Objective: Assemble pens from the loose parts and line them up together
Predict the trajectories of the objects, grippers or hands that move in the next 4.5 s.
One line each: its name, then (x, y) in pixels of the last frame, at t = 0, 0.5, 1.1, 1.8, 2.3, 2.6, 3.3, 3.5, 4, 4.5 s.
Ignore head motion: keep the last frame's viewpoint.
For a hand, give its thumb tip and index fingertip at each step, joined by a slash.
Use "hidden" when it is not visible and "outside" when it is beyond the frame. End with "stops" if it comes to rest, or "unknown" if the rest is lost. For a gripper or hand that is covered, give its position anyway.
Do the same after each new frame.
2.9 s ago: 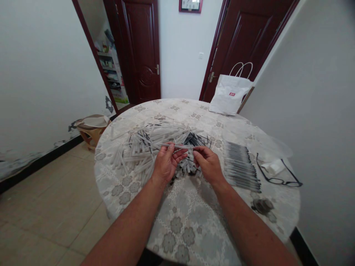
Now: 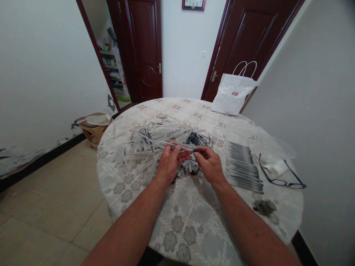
translucent pen: (180, 147) (181, 147) (183, 148) (181, 148) (181, 148) (182, 148) (211, 136) (213, 134) (211, 140) (208, 150)
left hand: (181, 146)/(178, 146) (183, 147)/(180, 147) (184, 148)/(181, 148) (184, 147)/(181, 148) (184, 147)/(181, 148) (186, 148)/(183, 149) (200, 178)/(200, 177) (198, 177)/(199, 177) (201, 179)/(202, 178) (202, 180)/(203, 179)
right hand: (195, 153)/(195, 151) (197, 152)/(195, 155) (203, 150)/(197, 159) (198, 153)/(196, 156) (197, 153)/(196, 161) (198, 153)/(197, 161) (224, 142)/(225, 141) (225, 142)/(226, 140) (227, 146)/(228, 144) (224, 155)/(223, 152)

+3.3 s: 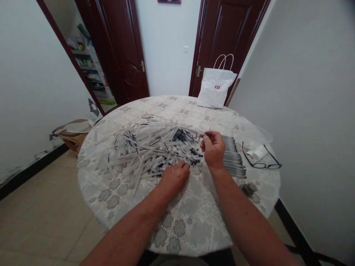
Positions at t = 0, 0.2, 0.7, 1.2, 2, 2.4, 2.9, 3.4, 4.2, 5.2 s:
translucent pen: (192, 132) (194, 129) (193, 135) (191, 145) (188, 150) (187, 151) (174, 153) (170, 155) (191, 157) hidden
clear pen cap: hidden hidden hidden hidden (169, 153) (170, 153) (163, 149) (161, 150) hidden hidden
left hand: (187, 174)/(188, 172) (186, 173)/(187, 172) (188, 174)/(189, 172) (190, 175)/(191, 174) (171, 154)/(168, 150) (172, 155)/(170, 150) (159, 147)/(159, 145) (159, 146)/(159, 145) (183, 159)/(182, 158) (167, 150)/(167, 150)
right hand: (205, 136)/(206, 134) (205, 136)/(207, 133) (207, 139)/(208, 137) (206, 148)/(206, 145) (206, 149)/(206, 148) (204, 149)/(204, 149) (185, 163)/(181, 159) (180, 165)/(177, 164) (202, 158)/(200, 159) unknown

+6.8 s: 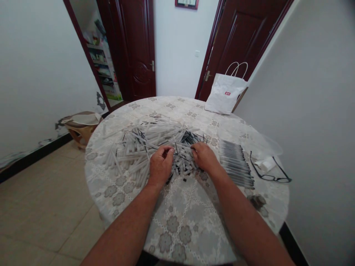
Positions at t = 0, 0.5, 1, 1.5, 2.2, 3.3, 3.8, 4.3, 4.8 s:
translucent pen: hidden (165, 149) (158, 148) (163, 147) (167, 148) (161, 146) stops
thin black ink refill: hidden hidden (179, 155) (195, 144) (189, 150) hidden hidden hidden hidden
left hand: (173, 150)/(173, 150) (181, 152)/(181, 150) (162, 144)/(163, 147) (167, 145)/(167, 147) (171, 146)/(170, 147) (165, 144)/(165, 146) (165, 144)/(165, 146) (165, 144)/(166, 146) (168, 145)/(169, 147)
right hand: (194, 151)/(191, 149) (189, 153)/(185, 152) (186, 161)/(182, 159) (194, 146)/(195, 145) (187, 151)/(186, 147) (190, 160)/(188, 158) (183, 167)/(178, 164) (198, 167)/(194, 168) (184, 180)/(183, 181)

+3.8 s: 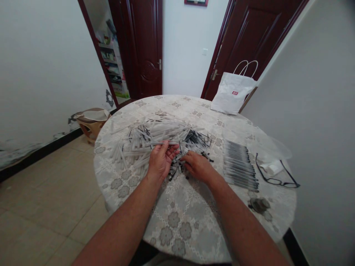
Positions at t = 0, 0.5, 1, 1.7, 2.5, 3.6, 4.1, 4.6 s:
translucent pen: (165, 144) (165, 144) (167, 145) (180, 150) (179, 150) (180, 152) stops
small black pen tip: hidden hidden hidden (198, 154) (197, 157) (198, 161) stops
left hand: (169, 141)/(169, 143) (169, 141)/(170, 143) (172, 143)/(173, 144) (189, 153)/(189, 153) (189, 153)/(189, 152) (191, 156)/(191, 156) stops
right hand: (186, 165)/(181, 162) (201, 166)/(197, 167) (186, 178)/(186, 179) (200, 159)/(197, 154) (199, 160)/(198, 158) (203, 159)/(199, 163) (201, 161)/(199, 163) (200, 162)/(198, 162)

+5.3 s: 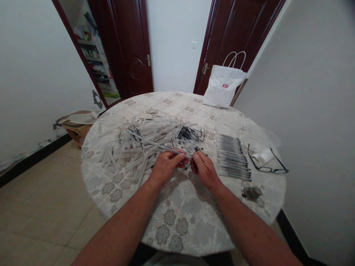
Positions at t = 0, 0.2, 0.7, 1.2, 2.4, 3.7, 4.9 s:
translucent pen: (173, 151) (174, 151) (197, 138) (197, 138) (183, 150) (177, 154) (227, 154)
clear pen cap: hidden hidden hidden (176, 153) (168, 146) (168, 147) hidden
left hand: (186, 154)/(185, 154) (187, 157)/(187, 157) (184, 171)/(186, 169) (178, 152)/(179, 150) (167, 145)/(165, 142) (165, 141)/(164, 143) (165, 143)/(166, 144)
right hand: (195, 156)/(192, 164) (191, 160)/(190, 159) (209, 149)/(208, 147) (210, 150)/(209, 146) (198, 159)/(197, 156) (185, 159)/(186, 162) (230, 157)/(226, 155)

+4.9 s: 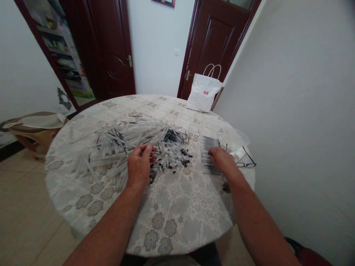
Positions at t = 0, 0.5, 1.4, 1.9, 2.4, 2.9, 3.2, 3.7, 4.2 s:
thin black ink refill: hidden hidden hidden (156, 153) (170, 149) (182, 144) (179, 154) hidden hidden
translucent pen barrel: hidden hidden (148, 150) (130, 149) (147, 149) (157, 152) (163, 157) (155, 153) (152, 150)
left hand: (152, 147)/(153, 148) (150, 146)/(151, 149) (161, 149)/(161, 150) (136, 144)/(139, 148) (151, 146)/(154, 149) (162, 151)/(164, 153) (171, 159)/(172, 163) (159, 149)/(163, 150) (152, 147)/(155, 148)
right hand: (212, 156)/(209, 155) (173, 147)/(172, 143) (167, 157)/(165, 156) (162, 157)/(162, 157) (179, 153)/(176, 154) (193, 148)/(191, 147) (186, 154)/(187, 162) (174, 159)/(172, 162) (179, 153)/(179, 153)

